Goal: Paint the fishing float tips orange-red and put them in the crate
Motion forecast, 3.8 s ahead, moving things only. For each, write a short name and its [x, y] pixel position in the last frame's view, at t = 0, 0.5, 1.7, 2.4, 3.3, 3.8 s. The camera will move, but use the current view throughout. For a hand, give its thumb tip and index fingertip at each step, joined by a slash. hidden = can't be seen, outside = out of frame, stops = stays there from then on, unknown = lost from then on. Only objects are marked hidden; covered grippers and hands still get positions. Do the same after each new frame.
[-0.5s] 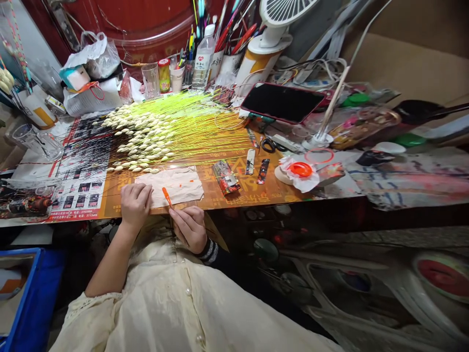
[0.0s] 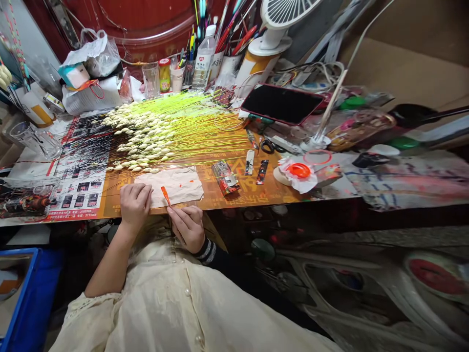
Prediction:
small orange-tipped paintbrush: [166, 198] [168, 197] [159, 199] [153, 202] stops
thin fishing float: [153, 188] [153, 187] [148, 189] [143, 192] stops
left hand: [151, 192]/[153, 186] [150, 192]/[152, 186] [146, 194]/[148, 185] [143, 196]/[145, 186] stops
right hand: [175, 220]/[169, 208] [176, 220]/[172, 209] [168, 222]/[161, 210] [163, 224]/[156, 215] stops

